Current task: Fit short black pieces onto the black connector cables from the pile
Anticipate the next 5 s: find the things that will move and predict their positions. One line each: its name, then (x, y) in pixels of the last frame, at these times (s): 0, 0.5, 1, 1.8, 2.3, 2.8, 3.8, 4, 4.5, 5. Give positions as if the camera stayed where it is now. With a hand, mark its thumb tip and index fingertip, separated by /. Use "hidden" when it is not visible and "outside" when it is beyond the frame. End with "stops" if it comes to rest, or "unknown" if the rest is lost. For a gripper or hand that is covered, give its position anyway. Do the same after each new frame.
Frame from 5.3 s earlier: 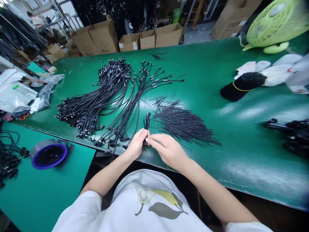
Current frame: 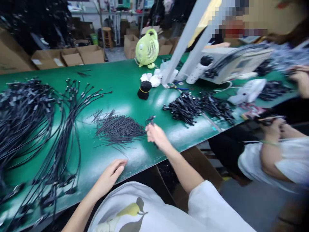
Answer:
black connector cable: hidden hidden hidden (6, 138) (18, 113) (44, 160) (52, 165) (57, 162) (62, 170) (71, 183)
left hand: (124, 164)/(128, 162) (110, 173)/(116, 169) (58, 153)/(58, 151) outside/(11, 177) outside (9, 178)/(21, 167) (57, 174)/(68, 166) (43, 171)/(58, 164) (45, 177)/(65, 181) (58, 179)/(68, 191)

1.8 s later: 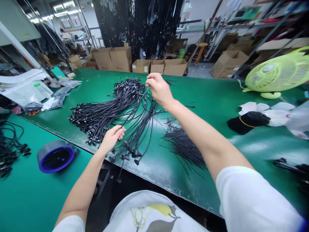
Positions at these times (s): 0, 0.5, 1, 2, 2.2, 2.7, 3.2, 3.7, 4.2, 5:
black connector cable: (136, 108) (153, 98) (148, 133) (155, 139) (156, 139) (155, 147) (158, 160) (154, 152) (160, 159) (165, 159)
left hand: (122, 129)/(123, 130) (114, 126)/(118, 129) (133, 131)/(134, 128) (157, 148)/(161, 147) (153, 140)/(157, 141) (146, 143)/(150, 155) (152, 151)/(151, 163) (148, 145)/(151, 151) (159, 161)/(158, 174) (176, 182)/(174, 176)
right hand: (149, 83)/(144, 84) (188, 79)/(183, 81) unknown

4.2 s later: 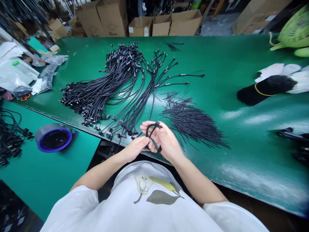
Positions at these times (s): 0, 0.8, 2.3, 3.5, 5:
black connector cable: (153, 136) (159, 135) (165, 162) (165, 130) hidden
left hand: (152, 138)/(152, 149) (169, 156)/(169, 150) (165, 165)/(160, 164) (168, 132)/(170, 130) unknown
right hand: (160, 124)/(153, 128) (150, 134)/(154, 133) (168, 164)/(169, 164) (166, 134)/(165, 137) unknown

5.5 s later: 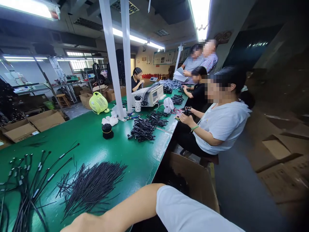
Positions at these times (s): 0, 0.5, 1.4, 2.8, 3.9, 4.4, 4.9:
black connector cable: hidden outside (94, 222) hidden hidden hidden hidden

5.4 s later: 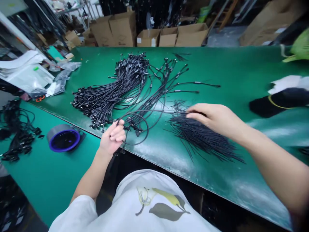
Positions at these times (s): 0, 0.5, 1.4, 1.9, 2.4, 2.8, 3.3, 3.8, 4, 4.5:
black connector cable: (138, 119) (149, 133) (155, 138) (160, 155) (165, 154) (154, 140) (159, 135) (173, 147) (169, 149) (169, 160)
left hand: (117, 121)/(124, 123) (147, 129)/(152, 129) (155, 139)/(152, 151) (167, 155)/(163, 164) (168, 148)/(173, 158) (148, 129)/(154, 134) (163, 136)/(163, 144) (180, 152)/(175, 150) (174, 142)/(175, 148) (171, 159)/(167, 166)
right hand: (186, 115)/(185, 116) (164, 157)/(171, 162) (161, 129)/(157, 134) (163, 130)/(159, 135) (167, 128)/(164, 134) (154, 147)/(155, 129) (163, 143)/(166, 124) (181, 120)/(173, 121) (179, 117)/(172, 120) (174, 162)/(171, 161)

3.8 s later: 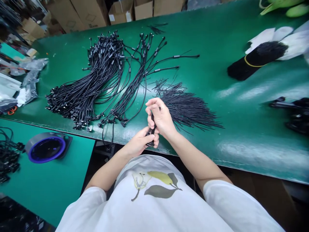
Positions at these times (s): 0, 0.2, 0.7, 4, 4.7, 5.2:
black connector cable: (152, 131) (149, 135) (154, 144) (149, 117) (152, 122) (157, 130)
left hand: (159, 135)/(156, 134) (153, 126)/(156, 131) (156, 143)/(153, 149) (148, 126)/(155, 127) (149, 130)/(152, 117) (150, 131)/(152, 129)
right hand: (152, 102)/(148, 105) (151, 100)/(148, 104) (159, 144)/(157, 143) unknown

